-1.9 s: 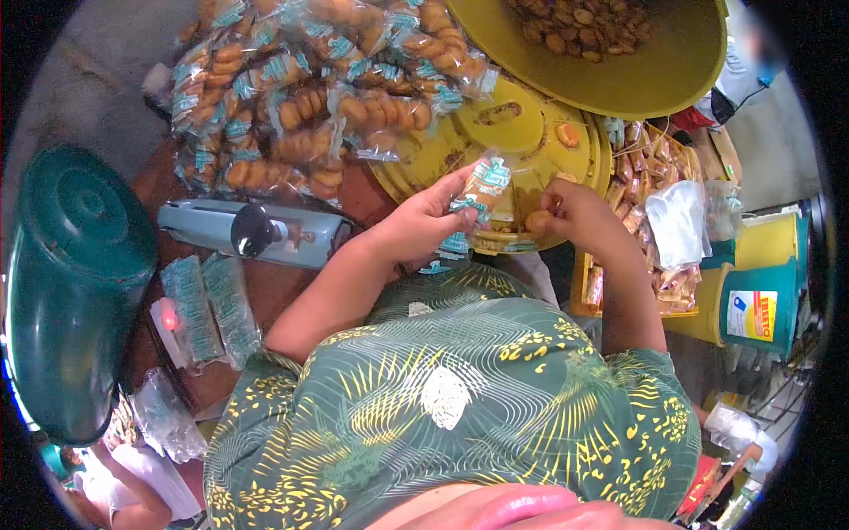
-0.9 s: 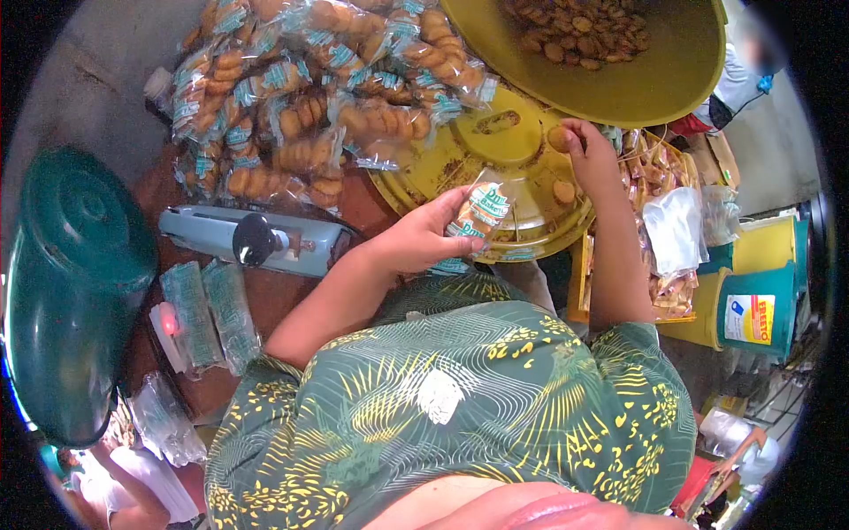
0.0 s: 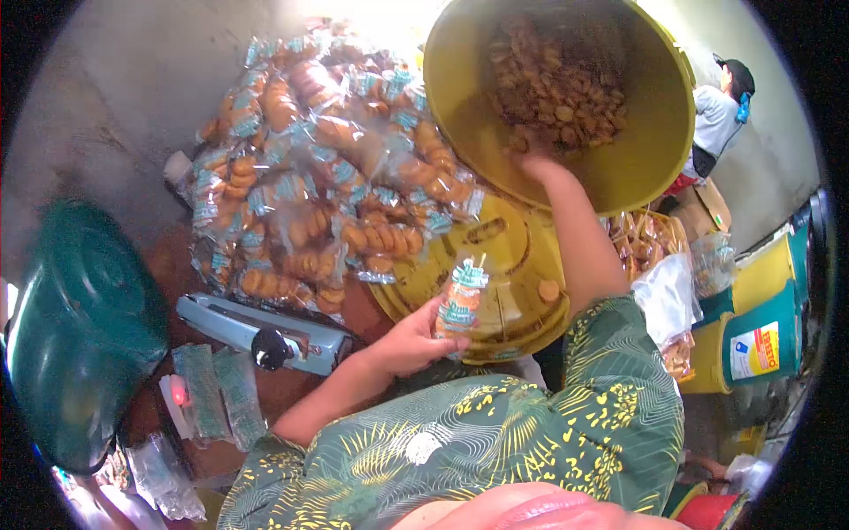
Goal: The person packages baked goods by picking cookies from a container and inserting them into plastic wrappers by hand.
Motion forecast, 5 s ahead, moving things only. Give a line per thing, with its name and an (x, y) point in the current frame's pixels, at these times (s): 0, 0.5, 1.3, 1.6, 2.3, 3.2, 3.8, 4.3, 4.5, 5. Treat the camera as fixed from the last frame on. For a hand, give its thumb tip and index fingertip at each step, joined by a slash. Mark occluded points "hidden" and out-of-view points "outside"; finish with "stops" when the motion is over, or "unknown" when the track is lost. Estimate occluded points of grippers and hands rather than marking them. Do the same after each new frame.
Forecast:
clear cookie wrapper with teal print: (460, 302) (460, 303) (465, 304) (470, 321) (470, 331) (267, 380) (271, 376) (319, 418) (293, 359) hidden
blue heat sealer arm with black knob: (259, 334) (259, 334) (259, 334) (259, 334) (259, 334) (259, 334) (239, 325) (241, 337) (251, 336) (251, 336)
round golden cookie: hidden hidden (525, 290) (509, 249) hidden hidden hidden hidden hidden hidden
handful of round golden cookies: (521, 142) (494, 213) hidden hidden hidden hidden hidden hidden hidden hidden
left hand: (464, 346)/(469, 298) (464, 344)/(467, 292) (464, 344)/(472, 304) (463, 347)/(479, 323) (470, 362)/(482, 318) (264, 385)/(260, 355) (258, 374)/(258, 351) (313, 434)/(305, 403) (269, 438)/(261, 353) (231, 367)/(209, 365)
right hand: (505, 152)/(516, 129) (492, 220)/(498, 189) (527, 292)/(536, 278) (515, 246)/(514, 240) (493, 294)/(498, 265) (253, 317)/(225, 282) (282, 344)/(254, 323) (319, 406)/(296, 400) (382, 386)/(364, 369) (476, 241)/(479, 233)

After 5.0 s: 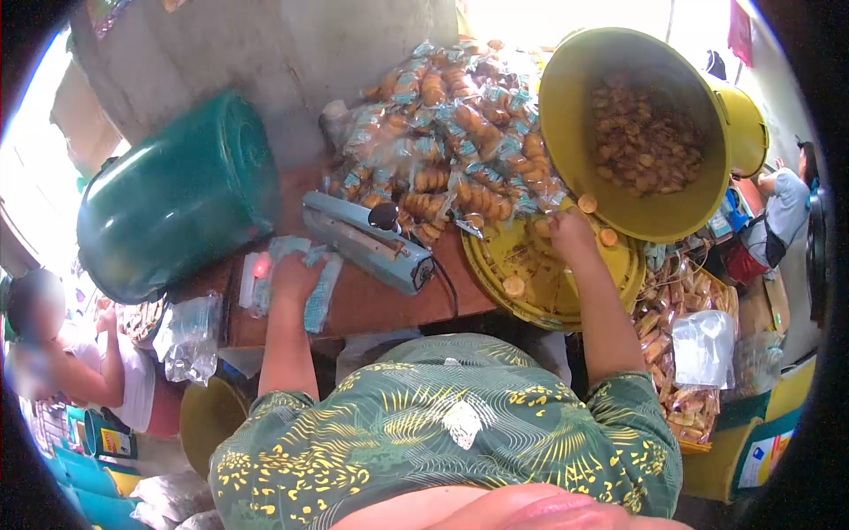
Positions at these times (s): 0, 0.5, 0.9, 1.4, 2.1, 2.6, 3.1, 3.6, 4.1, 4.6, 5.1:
clear cookie wrapper with teal print: (289, 262) (263, 249) (450, 230) (521, 257) (528, 271) (525, 268) (531, 266) (518, 273) stops
round golden cookie: (545, 228) (576, 248) (570, 283) (567, 286) (592, 257) hidden hidden hidden hidden hidden hidden
left hand: (323, 259)/(303, 253) (277, 223)/(267, 224) (450, 220)/(454, 177) (528, 246)/(525, 222) (529, 262)/(532, 259) (535, 279)/(544, 248) (532, 278)/(543, 264) (535, 279)/(544, 266) (533, 275)/(544, 254) (533, 281)/(543, 264) (533, 280)/(541, 265)
right hand: (552, 224)/(555, 221) (568, 251)/(578, 235) (567, 289)/(576, 275) (561, 288)/(571, 280) (588, 265)/(598, 256) (533, 262)/(538, 253) (565, 248)/(564, 237) (542, 250)/(544, 243) (602, 305)/(614, 292) (570, 224)/(577, 217) (562, 220)/(560, 220)

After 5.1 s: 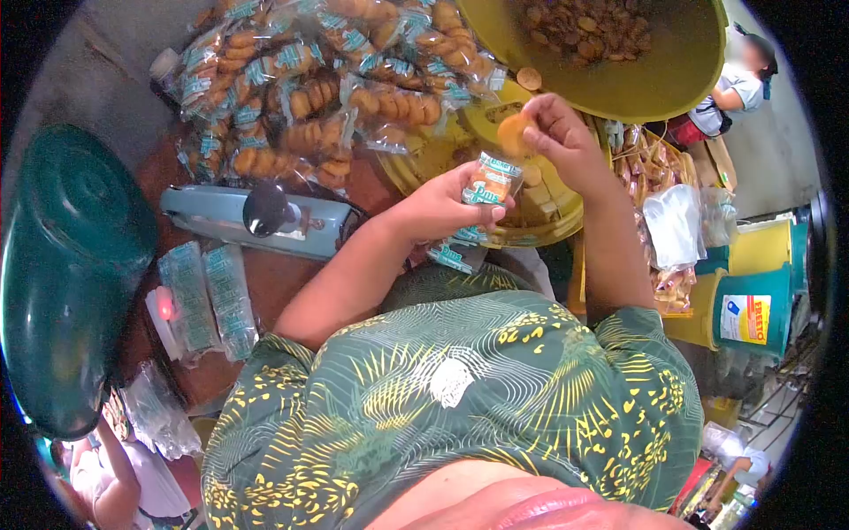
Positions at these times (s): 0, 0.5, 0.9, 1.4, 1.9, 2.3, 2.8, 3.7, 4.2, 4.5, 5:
clear cookie wrapper with teal print: (480, 201) (476, 207) (487, 188) (490, 188) (484, 206) (477, 209) (482, 185) (495, 151) (439, 252) (316, 290) (267, 276)
blue heat sealer arm with black knob: (252, 209) (252, 209) (252, 209) (252, 209) (252, 209) (252, 209) (252, 209) (252, 209) (252, 209) (252, 209) (220, 215)
round golden cookie: (529, 78) (529, 78) (529, 78) (538, 74) (516, 150) (503, 162) hidden hidden hidden hidden hidden
left hand: (505, 213)/(505, 183) (501, 209)/(502, 181) (499, 217)/(506, 175) (501, 219)/(507, 176) (502, 218)/(506, 188) (503, 214)/(507, 187) (498, 191)/(496, 159) (479, 168)/(483, 131) (311, 211)/(428, 198) (295, 304)/(304, 262) (244, 283)/(256, 254)
right hand: (530, 122)/(523, 120) (489, 163)/(500, 153) (559, 117)/(562, 106) (531, 76)/(538, 64) (519, 160)/(501, 141) (505, 155)/(501, 151) (500, 136)/(510, 130) (546, 120)/(549, 105) (464, 201)/(481, 92) (320, 233)/(301, 179) (270, 226)/(249, 212)

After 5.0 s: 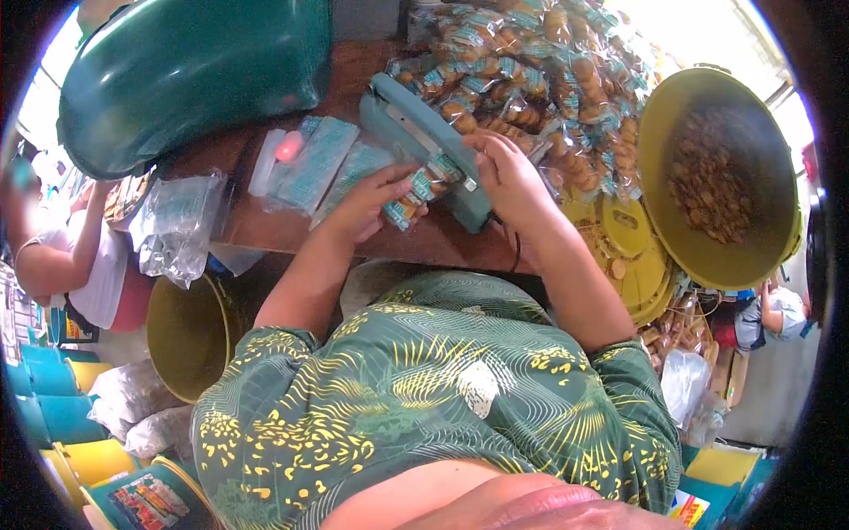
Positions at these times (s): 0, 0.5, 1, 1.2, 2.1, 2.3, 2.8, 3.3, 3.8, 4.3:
clear cookie wrapper with teal print: (422, 192) (419, 191) (452, 269) (612, 99) hidden hidden hidden hidden hidden hidden
clear cookie wrapper with teal print: hidden hidden hidden hidden (366, 164) (364, 167) (361, 177) (350, 163) (347, 60) (580, 219)
blue heat sealer arm with black knob: (427, 125) (428, 120) (446, 119) (457, 138) stops
handful of round golden cookies: hidden hidden hidden hidden hidden hidden (701, 193) (660, 218) (662, 255) (649, 255)
left hand: (407, 180)/(422, 173) (409, 173)/(415, 167) (431, 273)/(437, 239) (534, 114)/(535, 63) (371, 159)/(356, 144) (365, 161)/(350, 147) (365, 160)/(354, 152) (348, 162)/(338, 152) (347, 52)/(328, 45) (589, 199)/(603, 193)
right hand: (480, 159)/(470, 139) (485, 159)/(477, 146) (512, 184)/(505, 170) (558, 236)/(557, 219) (705, 201)/(716, 200) (723, 193)/(736, 196) (689, 182)/(703, 172) (653, 211)/(669, 198) (657, 269)/(678, 255) (638, 279)/(654, 269)

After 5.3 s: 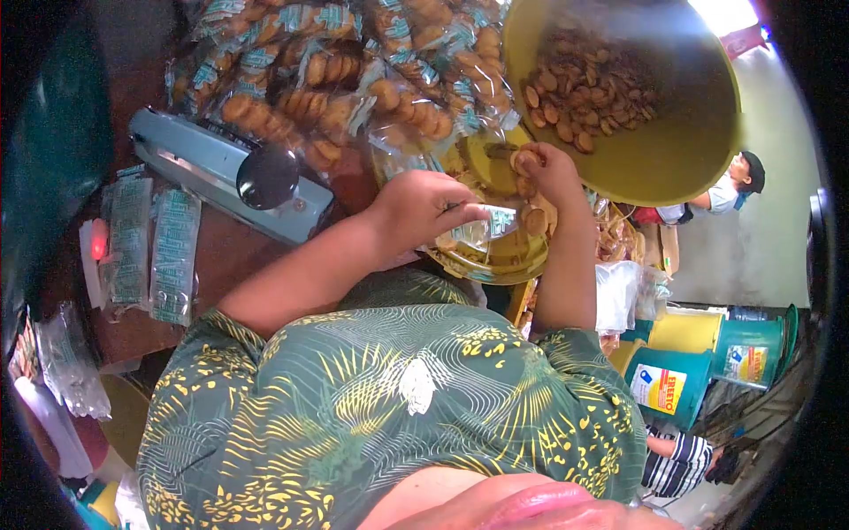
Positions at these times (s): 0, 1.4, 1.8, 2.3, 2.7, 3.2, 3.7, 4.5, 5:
clear cookie wrapper with teal print: (480, 225) (474, 206) (480, 178) (481, 216) (475, 228) (471, 212) (470, 221) stops
left hand: (463, 212)/(468, 206) (484, 233)/(493, 193) (482, 215)/(488, 180) (475, 247)/(489, 208) (476, 262)/(489, 226) (484, 241)/(486, 207) (478, 249)/(484, 215) (483, 253)/(492, 212) (481, 255)/(492, 214)
right hand: (521, 161)/(526, 150) (495, 182)/(500, 174) (512, 222)/(516, 206) (569, 175)/(567, 159) (508, 202)/(510, 191) (526, 181)/(533, 168) (552, 174)/(560, 153) (532, 194)/(535, 190) (532, 199)/(537, 188)

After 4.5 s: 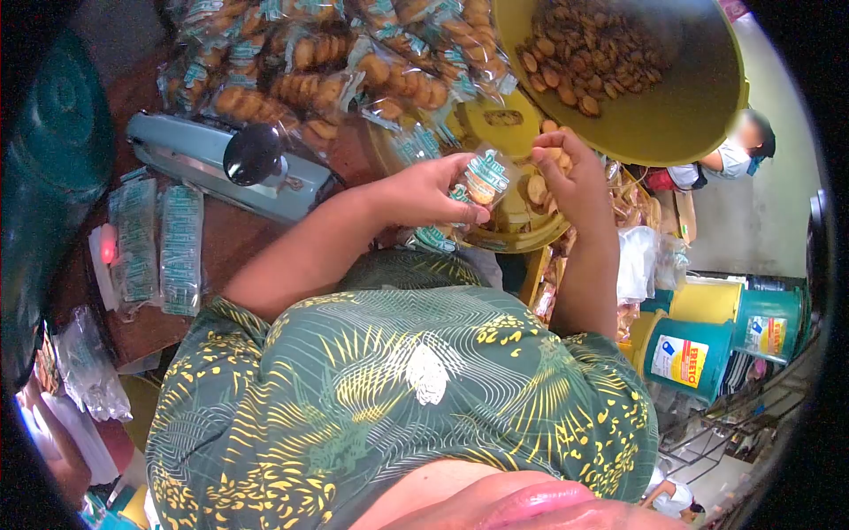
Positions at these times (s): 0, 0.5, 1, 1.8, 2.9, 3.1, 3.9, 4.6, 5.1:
clear cookie wrapper with teal print: (472, 189) (476, 190) (472, 186) (489, 176) (338, 238) (243, 241) (219, 230) (294, 256) hidden
blue heat sealer arm with black knob: (219, 146) (219, 146) (219, 146) (219, 146) (219, 146) (219, 146) (189, 149) (189, 129) (189, 129)
left hand: (487, 220)/(495, 178) (486, 223)/(496, 180) (487, 217)/(490, 169) (483, 221)/(491, 173) (328, 272)/(332, 213) (240, 258)/(242, 216) (205, 246)/(217, 208) (230, 326)/(231, 226) (435, 153)/(418, 118)
right hand: (535, 157)/(538, 153) (538, 163)/(543, 152) (496, 153)/(504, 148) (532, 142)/(542, 132) (363, 189)/(357, 112) (321, 106)/(296, 60) (249, 158)/(220, 141) (425, 171)/(416, 134) (540, 225)/(540, 201)

